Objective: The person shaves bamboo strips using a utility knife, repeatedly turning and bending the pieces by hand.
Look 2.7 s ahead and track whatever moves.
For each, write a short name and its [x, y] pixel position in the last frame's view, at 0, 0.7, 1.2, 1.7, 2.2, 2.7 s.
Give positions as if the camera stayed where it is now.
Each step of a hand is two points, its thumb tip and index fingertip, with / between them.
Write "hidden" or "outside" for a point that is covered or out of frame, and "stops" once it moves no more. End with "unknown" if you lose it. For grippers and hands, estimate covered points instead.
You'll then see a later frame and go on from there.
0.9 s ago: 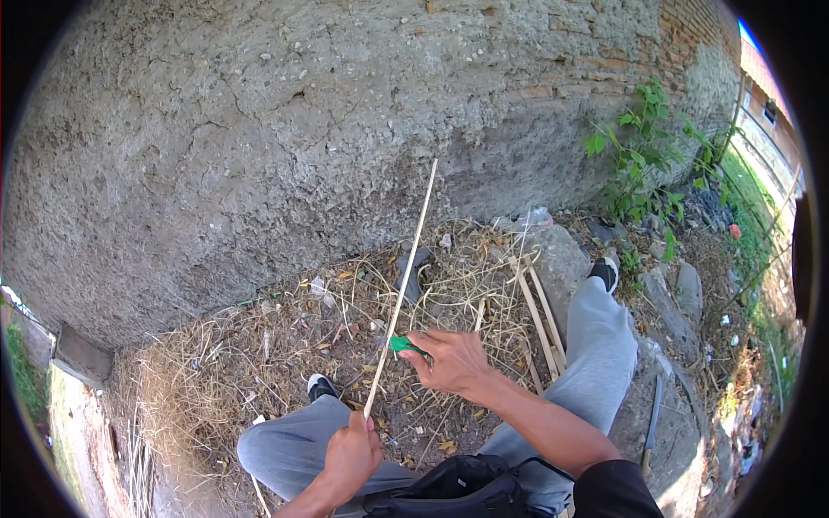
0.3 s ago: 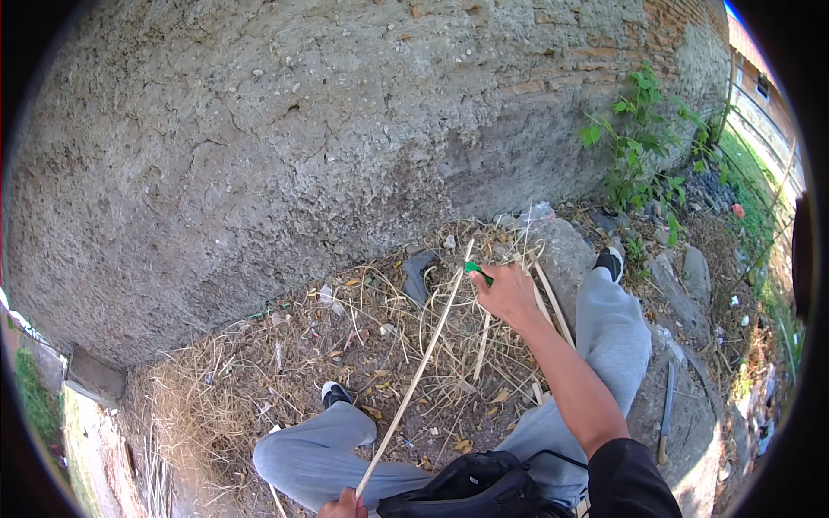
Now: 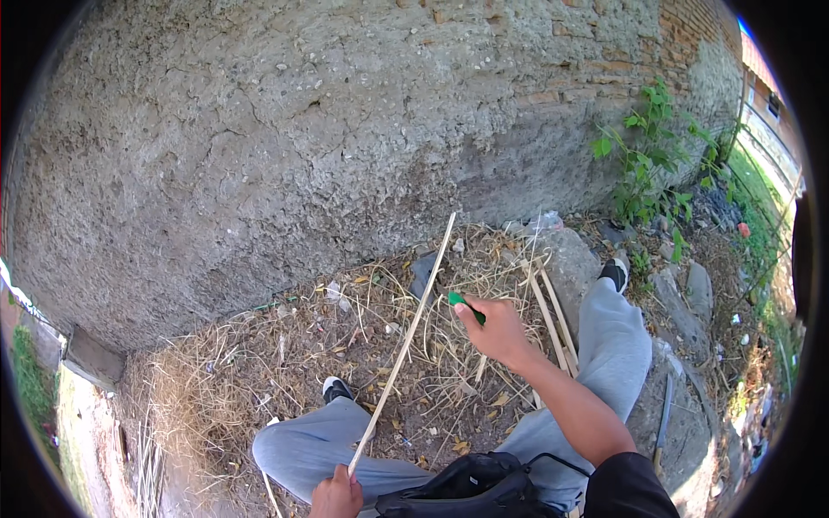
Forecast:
long thin bamboo strip: [407, 344] [415, 314] [406, 328] [405, 375] [391, 378] [397, 375]
green utility knife: [462, 303] [418, 372] [417, 358] [452, 302] [505, 281] [499, 301]
left hand: [357, 483]/[349, 474] [378, 462]/[368, 459] [376, 477]/[369, 469] [350, 510]/[343, 507] outside [320, 512]/[313, 507]
right hand: [461, 309]/[463, 303] [421, 383]/[425, 366] [420, 366]/[425, 350] [451, 307]/[455, 299] [497, 289]/[508, 298] [482, 320]/[509, 322]

